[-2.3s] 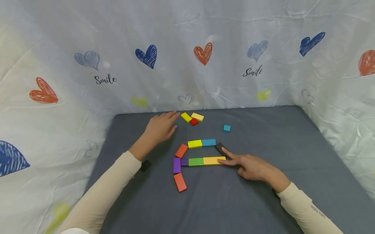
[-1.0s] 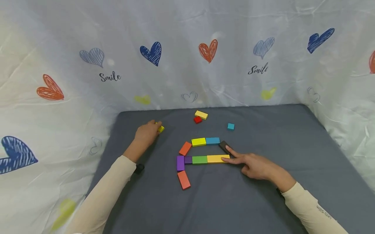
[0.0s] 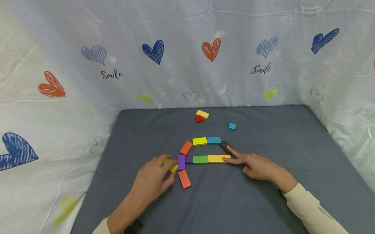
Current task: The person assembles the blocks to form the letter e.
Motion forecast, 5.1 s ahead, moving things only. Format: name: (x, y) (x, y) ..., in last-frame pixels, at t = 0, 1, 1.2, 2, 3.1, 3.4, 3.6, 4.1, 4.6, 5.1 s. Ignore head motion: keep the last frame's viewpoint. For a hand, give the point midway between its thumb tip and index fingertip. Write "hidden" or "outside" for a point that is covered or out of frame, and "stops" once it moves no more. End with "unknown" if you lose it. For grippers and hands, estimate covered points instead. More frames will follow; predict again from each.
bright yellow rectangular block: (172, 166) (196, 201) (196, 198) (197, 194) stops
left hand: (174, 170) (196, 218) (197, 216) (198, 214) (199, 213) (198, 213) (197, 214) (196, 214) (193, 189) (192, 133)

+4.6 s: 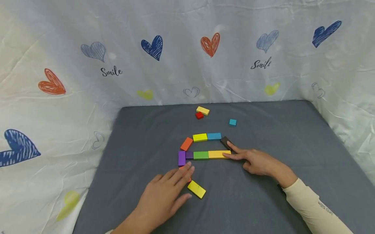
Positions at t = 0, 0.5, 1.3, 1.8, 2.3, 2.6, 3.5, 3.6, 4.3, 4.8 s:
pale yellow rectangular block: (203, 110) (203, 110) (203, 110) (208, 114) (211, 111) (205, 112) (210, 152) (212, 158) (217, 192) (217, 196)
left hand: (193, 184) (192, 129) (207, 112) (208, 114) (211, 112) (207, 112) (210, 154) (212, 159) (218, 193) (218, 199)

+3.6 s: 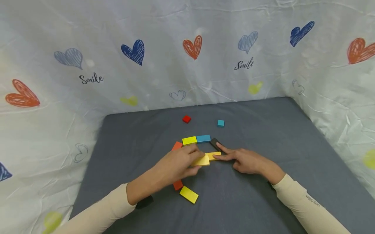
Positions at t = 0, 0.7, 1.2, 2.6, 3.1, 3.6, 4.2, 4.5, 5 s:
pale yellow rectangular block: (202, 161) (207, 195) (207, 199) stops
left hand: (201, 162) (209, 196) (209, 202) (208, 201) (208, 200) (193, 151) (182, 117) (187, 117) (189, 121)

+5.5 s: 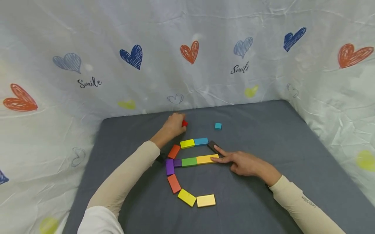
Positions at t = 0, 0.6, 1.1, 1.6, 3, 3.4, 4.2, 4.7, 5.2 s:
small red block: (185, 124) (193, 139) (211, 171) (220, 193) stops
left hand: (184, 124) (194, 141) (212, 172) (222, 194) (222, 198) (222, 197) (211, 169) (197, 134) (207, 127)

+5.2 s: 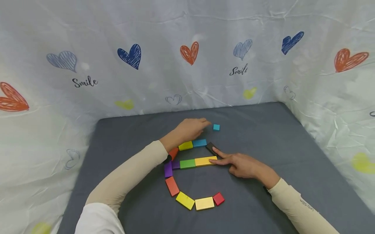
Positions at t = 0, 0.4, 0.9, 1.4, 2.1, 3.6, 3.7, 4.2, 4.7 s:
small teal block: (216, 127) (216, 127) hidden hidden (185, 134) (225, 191) stops
left hand: (206, 128) (213, 128) (209, 129) (193, 129) (185, 135) (226, 193) (227, 193) (229, 194) (228, 198)

